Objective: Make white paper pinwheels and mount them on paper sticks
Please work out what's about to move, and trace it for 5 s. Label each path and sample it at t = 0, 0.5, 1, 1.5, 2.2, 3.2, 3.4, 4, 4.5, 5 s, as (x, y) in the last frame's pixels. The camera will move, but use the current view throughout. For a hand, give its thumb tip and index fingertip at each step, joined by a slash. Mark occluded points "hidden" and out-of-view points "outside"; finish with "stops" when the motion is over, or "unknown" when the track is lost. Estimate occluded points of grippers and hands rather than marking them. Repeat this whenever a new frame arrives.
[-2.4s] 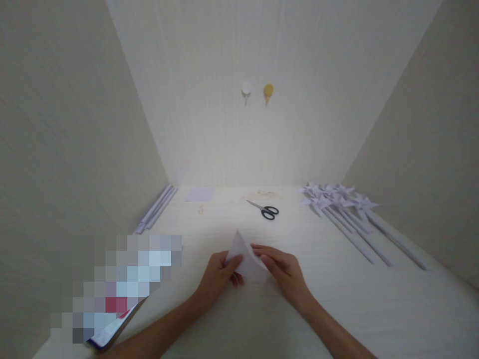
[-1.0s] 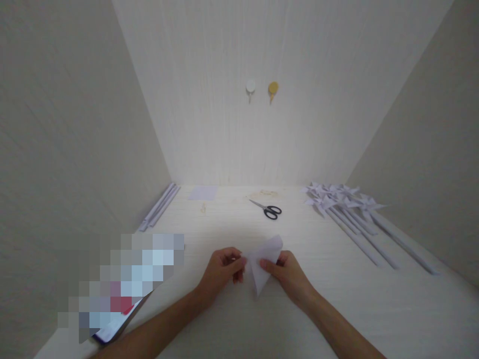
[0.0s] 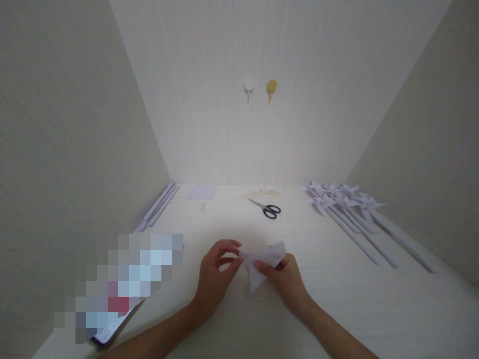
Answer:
white square paper sheet: (263, 263) (259, 268) (254, 290) (252, 289) (252, 291) (252, 291) (252, 291) (252, 291) (252, 292) (252, 283)
left hand: (243, 259)/(240, 254) (250, 264)/(247, 265) (254, 276)/(249, 277) (251, 271)/(245, 272) (251, 271)/(241, 264) (251, 271)/(242, 264) (251, 271)/(243, 264) (252, 271)/(243, 264) (253, 273)/(245, 264) (242, 273)/(254, 265)
right hand: (254, 263)/(255, 261) (250, 268)/(255, 268) (259, 273)/(263, 280) (266, 288)/(265, 299) (261, 284)/(260, 278) (259, 277)/(261, 280) (260, 277)/(260, 280) (260, 277)/(260, 281) (260, 278)/(263, 276) (263, 268)/(269, 267)

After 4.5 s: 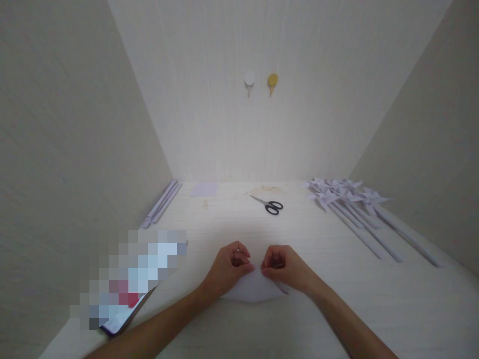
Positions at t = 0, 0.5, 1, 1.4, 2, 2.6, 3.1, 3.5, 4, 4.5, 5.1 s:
white square paper sheet: (255, 286) (256, 277) (249, 277) (247, 277) (254, 274) (261, 278) (264, 277) (272, 271) (270, 271) (269, 279) (271, 276)
left hand: (256, 268)/(248, 259) (246, 267)/(258, 260) (249, 261)/(260, 256) (248, 260)/(258, 254) (248, 262)/(257, 248) (248, 259)/(256, 252) (248, 270)/(258, 257) (251, 281)/(264, 271) (253, 291)/(268, 278) (253, 287)/(269, 276) unknown
right hand: (263, 273)/(266, 271) (266, 263)/(272, 262) (263, 282)/(255, 272) (264, 320)/(255, 274) (229, 356)/(240, 277) (213, 345)/(229, 275) (268, 326)/(272, 280) (276, 281)/(282, 253) (280, 269)/(279, 241) (267, 325)/(266, 272) (286, 321)/(272, 276)

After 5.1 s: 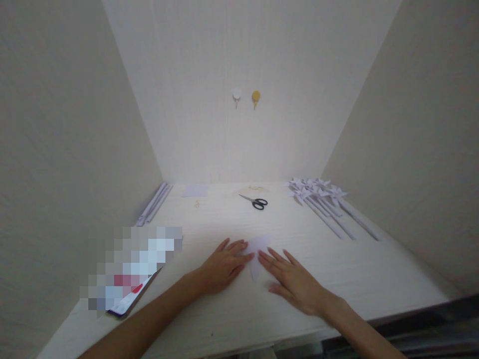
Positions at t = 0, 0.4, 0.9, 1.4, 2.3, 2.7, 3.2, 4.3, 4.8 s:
white square paper sheet: (257, 254) (254, 253) (242, 244) (239, 239) (240, 236) (237, 236) (241, 229) (241, 228) (238, 226)
right hand: (269, 284)/(258, 255) (265, 244)/(264, 231) (242, 248)/(242, 232) (245, 248)/(243, 229) (245, 242)/(244, 233) (249, 231)/(253, 224) (258, 220)/(261, 219) (256, 221)/(251, 223) (255, 223)/(257, 223)

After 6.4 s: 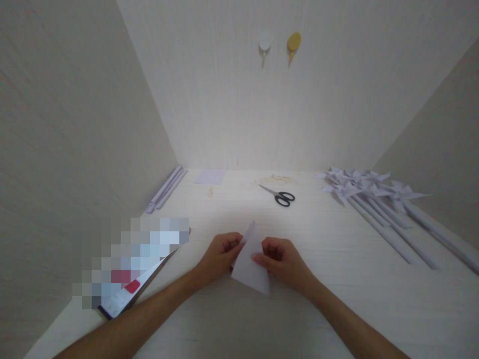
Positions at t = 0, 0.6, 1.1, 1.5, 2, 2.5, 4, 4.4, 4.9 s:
white square paper sheet: (251, 261) (239, 233) (237, 229) (237, 233) (254, 188) (263, 192) (265, 198) (264, 202) (263, 195)
black-handled scissors: (278, 195) (278, 195) (276, 196) (277, 196) (316, 219) (285, 254) (280, 259) (280, 261) (281, 256)
left hand: (248, 242)/(248, 252) (246, 237)/(246, 239) (238, 230)/(241, 233) (241, 234)/(244, 231) (256, 204)/(254, 208) (264, 200)/(266, 199) (269, 209)/(267, 210) (269, 213)/(267, 213) (270, 204)/(268, 208)
right hand: (253, 256)/(263, 262) (267, 217)/(270, 226) (282, 200)/(285, 197) (283, 201)/(285, 201) (303, 226)/(298, 238) (274, 261)/(284, 283) (267, 267)/(288, 285) (267, 268)/(292, 283) (267, 261)/(285, 283)

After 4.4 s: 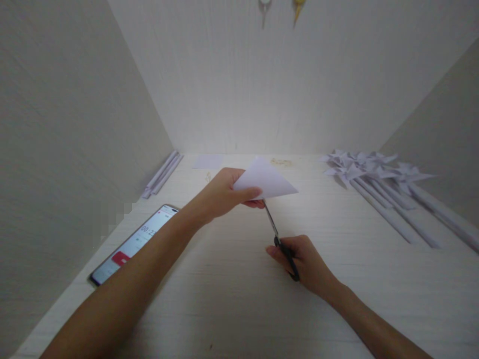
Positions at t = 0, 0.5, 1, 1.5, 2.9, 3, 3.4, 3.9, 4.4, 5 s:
white square paper sheet: (263, 182) (262, 175) (263, 175) (265, 175) (236, 208) (235, 208) (237, 207) (237, 207) (246, 205) (252, 221)
black-handled scissors: (278, 241) (279, 237) (280, 236) (280, 237) (293, 182) (290, 173) (279, 175) (273, 174) stops
left hand: (267, 192)/(265, 193) (268, 184)/(267, 188) (270, 185)/(267, 189) (270, 184)/(268, 188) (240, 220)/(236, 229) (241, 220)/(236, 229) (240, 219)/(237, 227) (242, 219)/(238, 227) (240, 219)/(245, 221) (242, 216)/(242, 228)
right hand: (265, 248)/(290, 263) (266, 242)/(284, 263) (265, 242)/(285, 263) (266, 241)/(286, 263) (290, 192)/(297, 194) (291, 182)/(296, 181) (284, 179)/(287, 178) (276, 178)/(278, 174) (269, 184)/(257, 193) (264, 212)/(258, 215)

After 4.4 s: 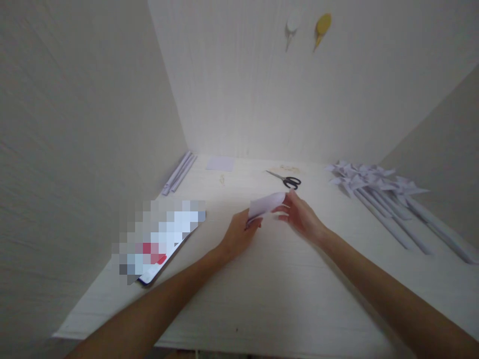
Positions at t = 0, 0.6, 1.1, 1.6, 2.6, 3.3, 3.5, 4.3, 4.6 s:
white square paper sheet: (265, 206) (272, 221) (270, 223) (264, 210) (261, 210) (255, 203) (265, 178) (274, 166) (272, 165)
black-handled scissors: (285, 179) (285, 179) (285, 179) (285, 179) (284, 180) (301, 197) (309, 206) (292, 220) (293, 221)
left hand: (260, 219)/(264, 221) (264, 216)/(260, 228) (257, 214)/(244, 225) (260, 211)/(261, 209) (259, 211)/(260, 211) (253, 204)/(252, 210) (262, 185)/(261, 198) (277, 181)/(275, 177) (277, 180)/(275, 176)
right hand: (287, 189)/(273, 197) (284, 214)/(277, 216) (290, 208)/(287, 221) (288, 209)/(285, 224) (293, 186)/(291, 184) (291, 210)/(294, 210) (290, 218)/(292, 216) (280, 224)/(284, 238) (281, 225)/(287, 237)

